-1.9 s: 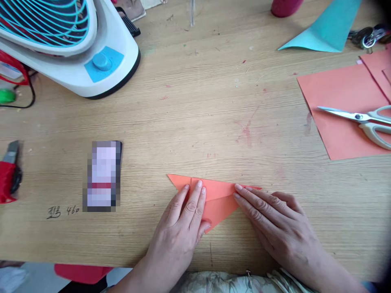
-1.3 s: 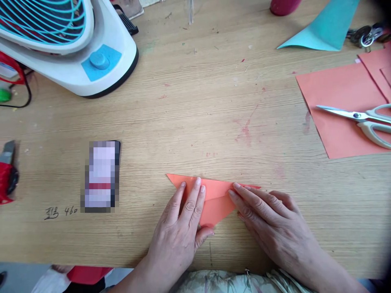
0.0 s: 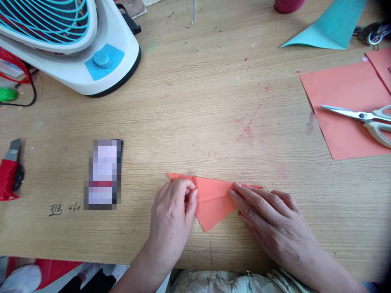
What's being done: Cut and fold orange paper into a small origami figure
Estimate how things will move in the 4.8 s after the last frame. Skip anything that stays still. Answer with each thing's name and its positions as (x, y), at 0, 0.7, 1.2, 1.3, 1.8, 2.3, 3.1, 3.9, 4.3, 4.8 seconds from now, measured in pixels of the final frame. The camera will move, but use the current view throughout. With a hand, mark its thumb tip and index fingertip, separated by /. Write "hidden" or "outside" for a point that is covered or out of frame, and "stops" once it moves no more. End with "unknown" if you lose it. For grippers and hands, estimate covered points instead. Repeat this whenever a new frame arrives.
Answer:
folded orange paper triangle: (213, 199) (213, 198) (213, 196) (214, 197) (214, 196) (213, 197) (209, 194) (213, 193) (213, 193) (210, 189)
left hand: (192, 191)/(193, 194) (194, 196)/(199, 188) (205, 210)/(202, 191) (205, 210)/(201, 190) (203, 210)/(200, 191) (204, 211)/(200, 190) (204, 213)/(199, 189) (206, 218)/(206, 194) (207, 218)/(206, 193) (198, 207)/(205, 186)
right hand: (248, 211)/(232, 194) (249, 211)/(236, 194) (247, 213)/(234, 196) (244, 214)/(231, 197) (236, 228)/(233, 198) (230, 227)/(230, 197) (215, 228)/(212, 201) (254, 219)/(260, 191) (265, 214)/(272, 184) (238, 259)/(245, 218)

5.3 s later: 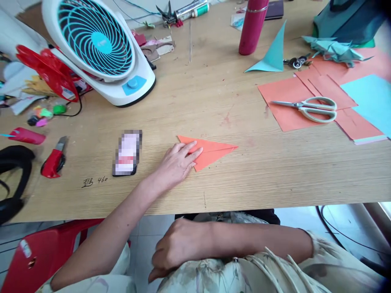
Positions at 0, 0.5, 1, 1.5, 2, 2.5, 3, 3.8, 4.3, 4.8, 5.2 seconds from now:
folded orange paper triangle: (205, 151) (212, 160) (208, 157) (210, 160) (209, 160) (211, 155) (211, 155) (218, 163) (213, 164) stops
left hand: (193, 162)/(201, 151) (204, 173)/(208, 158) (234, 203)/(226, 165) (221, 192)/(204, 159) (213, 186)/(198, 158) (229, 184)/(223, 154) (231, 186)/(228, 155) (223, 190)/(228, 165) (211, 163)/(206, 152) (202, 158)/(197, 150) (198, 156)/(194, 148)
right hand: (169, 221)/(162, 197) (236, 169)/(225, 159) (238, 174)/(225, 159) (238, 172)/(226, 161) (241, 173)/(231, 159) (242, 178)/(236, 158) (234, 184)/(232, 158) (249, 184)/(240, 171) (231, 180)/(226, 178) (234, 181)/(232, 181) (255, 192)/(245, 191)

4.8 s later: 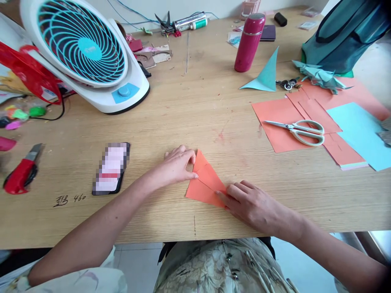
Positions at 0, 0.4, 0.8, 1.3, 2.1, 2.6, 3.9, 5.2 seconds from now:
folded orange paper triangle: (206, 184) (207, 184) (207, 184) (208, 185) (223, 232) (204, 174) (224, 148) (223, 145)
left hand: (195, 176)/(190, 167) (191, 173)/(187, 165) (192, 173)/(189, 165) (186, 170)/(188, 165) (220, 240)/(233, 231) (198, 165)/(197, 167) (221, 144)/(218, 142) (214, 145)/(215, 148)
right hand: (228, 205)/(226, 203) (249, 218)/(239, 216) (247, 224)/(237, 216) (255, 231)/(245, 223) (253, 264)/(232, 254) (237, 181)/(230, 163) (233, 146)/(231, 147) (234, 145)/(238, 153)

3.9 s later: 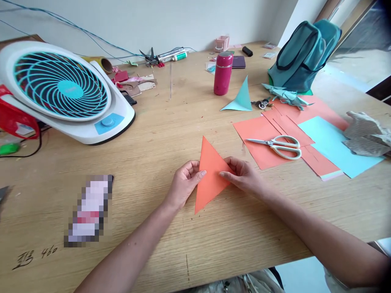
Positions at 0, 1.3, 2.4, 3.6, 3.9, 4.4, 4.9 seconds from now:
folded orange paper triangle: (211, 173) (210, 170) (207, 172) (212, 178) (212, 178) (213, 174) (217, 179)
left hand: (208, 171)/(205, 167) (201, 172)/(202, 174) (200, 171)/(202, 175) (203, 177)/(206, 171) (204, 176)/(206, 174) (205, 174)/(205, 171) (208, 177)/(211, 174)
right hand: (219, 172)/(218, 171) (221, 169)/(226, 175) (220, 176)/(231, 183) (221, 174)/(218, 164) (221, 175)/(220, 159) (218, 177)/(218, 157) (218, 175)/(217, 170)

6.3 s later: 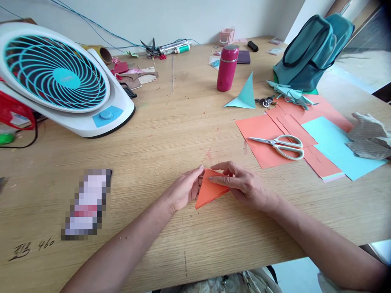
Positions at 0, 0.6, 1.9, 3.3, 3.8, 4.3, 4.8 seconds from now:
folded orange paper triangle: (210, 186) (210, 176) (214, 157) (204, 149) (204, 148) (206, 150) (209, 151)
left hand: (208, 167)/(218, 173) (208, 170)/(212, 163) (217, 161)/(220, 158) (216, 163)/(213, 170) (218, 165)/(212, 171) (222, 168)/(215, 173) (223, 171)/(217, 175)
right hand: (229, 181)/(207, 180) (230, 176)/(216, 162) (210, 185)/(217, 193) (216, 175)/(216, 179) (215, 176)/(214, 180) (214, 177)/(218, 182) (214, 179)/(218, 183)

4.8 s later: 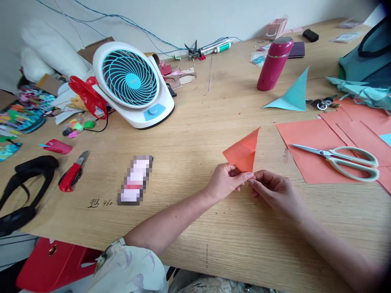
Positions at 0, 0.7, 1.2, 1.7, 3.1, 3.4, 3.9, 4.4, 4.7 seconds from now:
folded orange paper triangle: (244, 151) (239, 151) (240, 151) (247, 152) (258, 156) (266, 161) (280, 181) (287, 184) (286, 183)
left hand: (258, 175)/(249, 178) (254, 171)/(245, 171) (254, 173)/(245, 173) (255, 172)/(246, 176) (250, 159)/(241, 156) (254, 163)/(246, 158) (259, 178)/(267, 177) (265, 182)/(277, 185) (261, 180)/(274, 182)

